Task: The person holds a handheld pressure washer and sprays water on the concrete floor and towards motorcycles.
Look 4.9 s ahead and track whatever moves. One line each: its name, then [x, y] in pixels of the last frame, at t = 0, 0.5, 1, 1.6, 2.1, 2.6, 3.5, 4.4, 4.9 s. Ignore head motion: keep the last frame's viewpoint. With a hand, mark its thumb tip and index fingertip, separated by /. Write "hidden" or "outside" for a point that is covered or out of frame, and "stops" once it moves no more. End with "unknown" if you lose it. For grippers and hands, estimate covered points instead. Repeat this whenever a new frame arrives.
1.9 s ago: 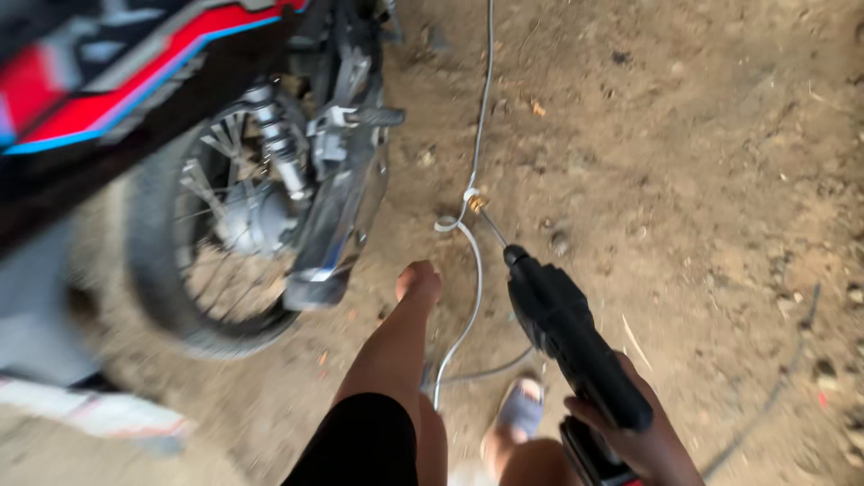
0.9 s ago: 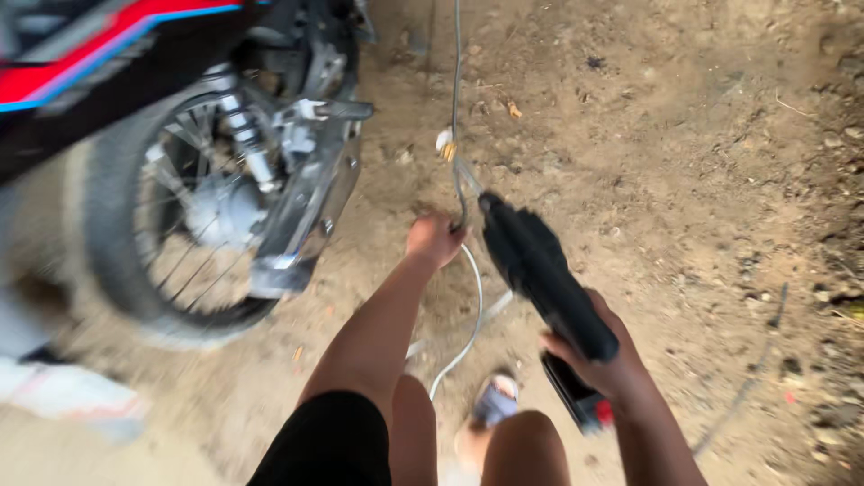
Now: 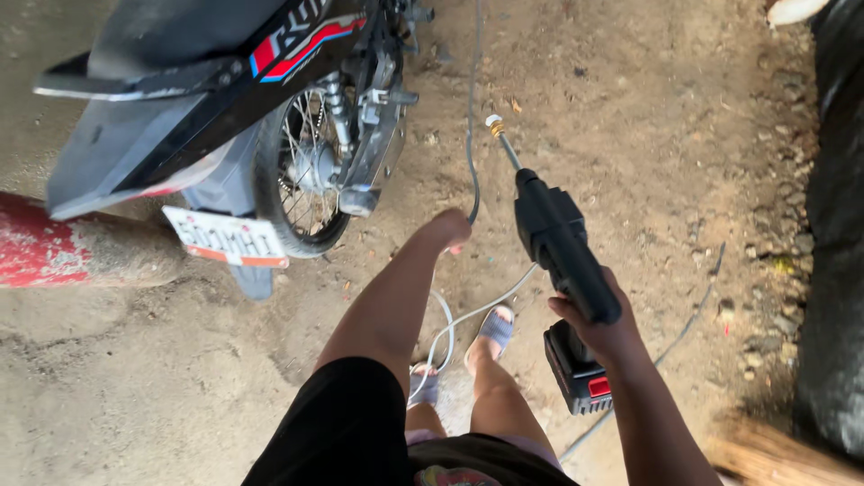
black cordless pressure washer gun: [562, 254] [555, 265] [584, 283] [575, 321] [547, 389] outside outside outside outside
thin grey water hose: [471, 223] [473, 236] [449, 247] [447, 268] [400, 285] [370, 352] [404, 470] outside outside
left hand: [460, 242]/[455, 236] [471, 257]/[470, 248] [452, 260]/[446, 256] [443, 280]/[437, 280] [396, 300]/[395, 292] [386, 345]/[373, 322] outside outside outside
right hand: [553, 304]/[573, 276] [544, 323]/[552, 308] [578, 345]/[588, 317] [569, 387]/[592, 338] [539, 462]/[547, 444] outside outside outside outside

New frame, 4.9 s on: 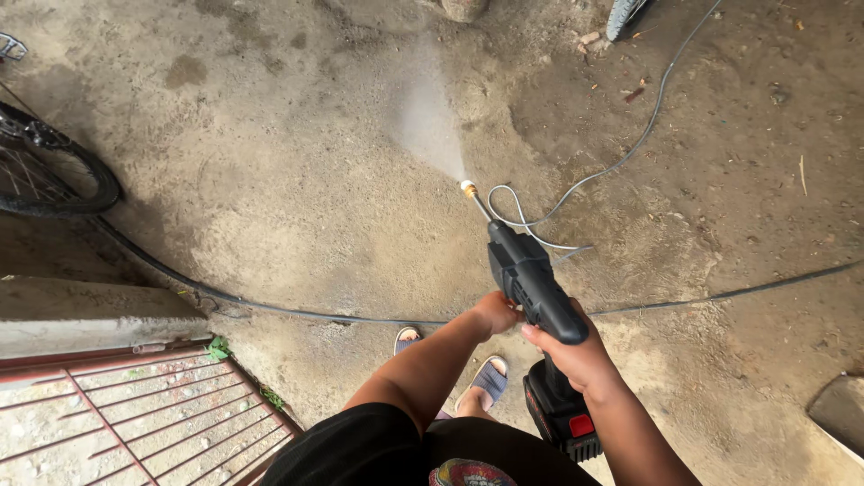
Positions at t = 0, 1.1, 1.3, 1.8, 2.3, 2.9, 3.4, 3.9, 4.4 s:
black cordless pressure washer gun: [532, 286] [383, 150] [385, 102] [346, 48] outside outside outside outside outside
thin grey water hose: [529, 227] [496, 184] [499, 155] [487, 168] [405, 133] [344, 78] [322, 15] outside outside
left hand: [528, 317]/[524, 304] [414, 191]/[418, 193] [411, 152]/[416, 155] [385, 106]/[391, 112] [333, 51]/[339, 60] outside/[315, 3] outside outside outside
right hand: [526, 328]/[540, 309] [382, 185]/[393, 167] [386, 138]/[392, 133] [353, 78]/[358, 64] [287, 24]/[293, 17] outside outside outside outside

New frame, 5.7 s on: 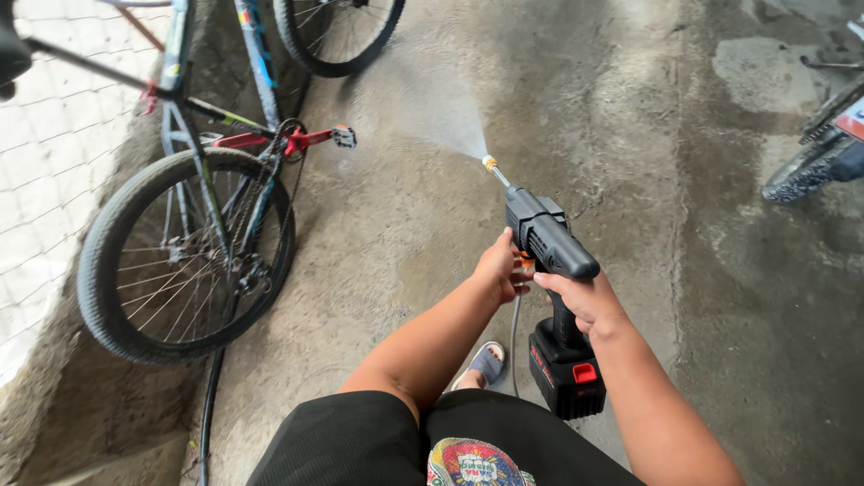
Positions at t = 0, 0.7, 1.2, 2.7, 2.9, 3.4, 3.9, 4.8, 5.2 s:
black cordless pressure washer gun: [548, 243] [524, 194] [566, 151] [703, 168] [698, 154] [689, 114] [707, 101] [742, 50] [752, 25]
thin grey water hose: [513, 344] [506, 290] [512, 235] [634, 187] [633, 171] [632, 133] [643, 124] [670, 150] [685, 130]
left hand: [509, 226]/[525, 251] [517, 170]/[533, 195] [570, 125]/[577, 157] [722, 153]/[705, 185] [718, 138]/[701, 170] [711, 92]/[693, 128] [727, 87]/[708, 123] [756, 32]/[742, 68] [764, 11]/[743, 54]
right hand: [538, 278]/[542, 260] [522, 233]/[529, 206] [550, 179]/[554, 167] [670, 174]/[678, 175] [668, 162]/[677, 165] [661, 122]/[671, 127] [680, 100]/[682, 110] [722, 55]/[727, 60] [732, 22]/[736, 30]

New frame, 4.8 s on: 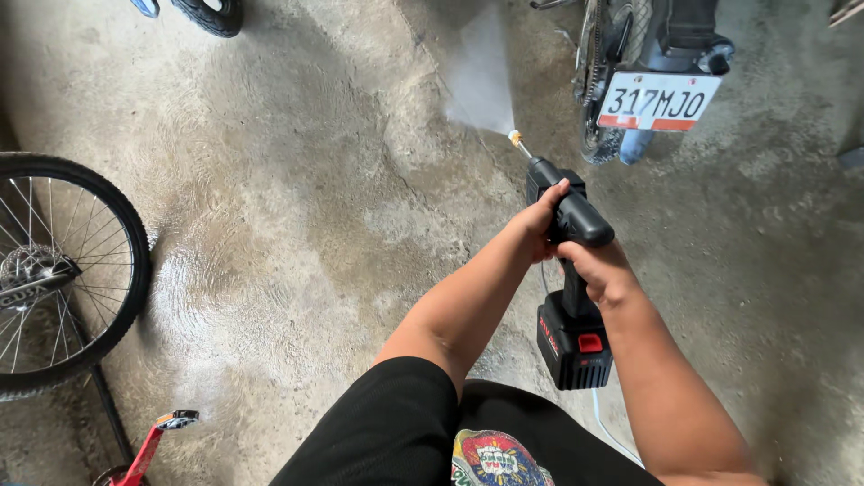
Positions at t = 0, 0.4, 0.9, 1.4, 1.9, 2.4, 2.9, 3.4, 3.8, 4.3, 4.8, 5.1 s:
black cordless pressure washer gun: [568, 213] [557, 179] [531, 136] [502, 117] [522, 132] [538, 177] [545, 195] [499, 173] [454, 157] [423, 150] [412, 145] [410, 140]
thin grey water hose: [598, 412] [594, 376] [510, 200] [481, 181] [485, 195] [490, 239] [487, 278] [467, 234] [442, 220] [421, 215] [415, 206] [412, 208]
left hand: [565, 181]/[577, 214] [554, 151]/[563, 188] [532, 105]/[541, 145] [502, 87]/[514, 126] [526, 103]/[533, 139] [544, 148]/[549, 182] [550, 164]/[557, 202] [500, 142]/[512, 179] [448, 125]/[467, 157] [414, 121]/[437, 151] [402, 117]/[427, 146] [399, 113]/[425, 141]
right hand: [559, 249]/[564, 236] [542, 212]/[548, 202] [512, 162]/[518, 153] [485, 147]/[495, 138] [502, 160]/[508, 150] [515, 203]/[520, 197] [524, 222]/[529, 214] [481, 202]/[486, 197] [448, 191]/[453, 182] [416, 187]/[421, 173] [406, 181]/[406, 166] [406, 180]/[405, 162]

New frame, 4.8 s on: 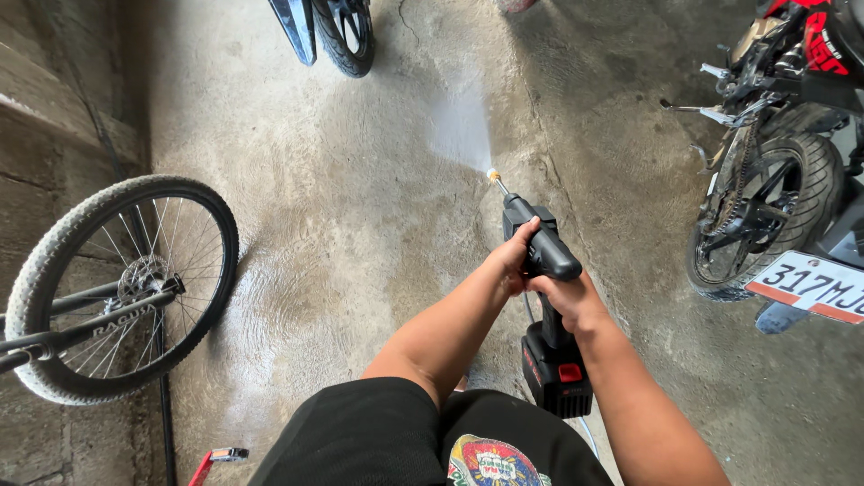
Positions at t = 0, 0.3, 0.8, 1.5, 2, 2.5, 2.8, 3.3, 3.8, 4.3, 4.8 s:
black cordless pressure washer gun: [540, 247] [540, 243] [525, 240] [562, 243] [489, 249] [430, 275] [423, 284] [416, 297] [411, 300] [417, 285] [430, 273]
thin grey water hose: [529, 308] [526, 309] [515, 310] [536, 310] [484, 324] [460, 379] [459, 386] [457, 402] [460, 403] [460, 392] [467, 385]
left hand: [536, 218]/[550, 246] [535, 214]/[550, 242] [519, 211]/[535, 240] [561, 211]/[575, 241] [478, 219]/[499, 240] [410, 248]/[437, 260] [400, 260]/[429, 268] [393, 275]/[423, 279] [387, 281]/[418, 284] [395, 265]/[422, 271] [410, 250]/[437, 259]
right hand: [530, 286]/[531, 268] [530, 283]/[531, 264] [517, 281]/[516, 265] [546, 281]/[549, 259] [480, 290]/[479, 267] [437, 319]/[434, 299] [434, 328]/[428, 307] [425, 342]/[421, 324] [428, 341]/[418, 323] [433, 327]/[423, 296] [435, 319]/[427, 289]

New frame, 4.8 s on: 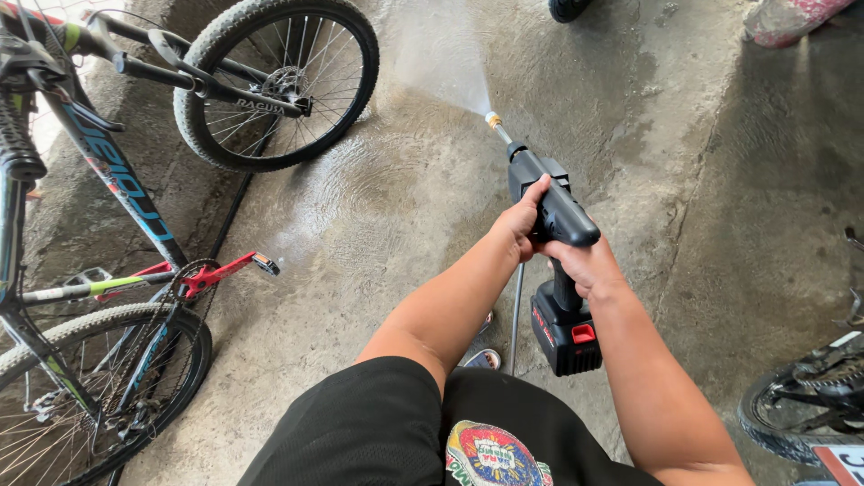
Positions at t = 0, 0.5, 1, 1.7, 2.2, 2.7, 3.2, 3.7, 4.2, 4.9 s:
black cordless pressure washer gun: [552, 205] [557, 211] [547, 233] [532, 232] [523, 248] [513, 274] [518, 294] [559, 338] [585, 379] [571, 284]
thin grey water hose: [517, 317] [510, 323] [482, 338] [498, 336] [486, 339] [472, 331] [455, 347] [478, 363] [503, 395] [455, 340]
left hand: [547, 176]/[561, 202] [554, 179]/[569, 210] [550, 200]/[561, 233] [526, 202]/[543, 230] [521, 216]/[539, 245] [512, 244]/[525, 276] [522, 267]/[529, 304] [572, 311]/[572, 350] [602, 354]/[596, 389] [582, 258]/[585, 299]
right hand: [535, 242]/[543, 214] [535, 249]/[545, 227] [516, 267]/[530, 245] [520, 277]/[532, 247] [506, 289]/[527, 258] [487, 304]/[510, 279] [486, 323]/[517, 308] [518, 357]/[544, 347] [540, 395]/[565, 386] [526, 306]/[551, 293]

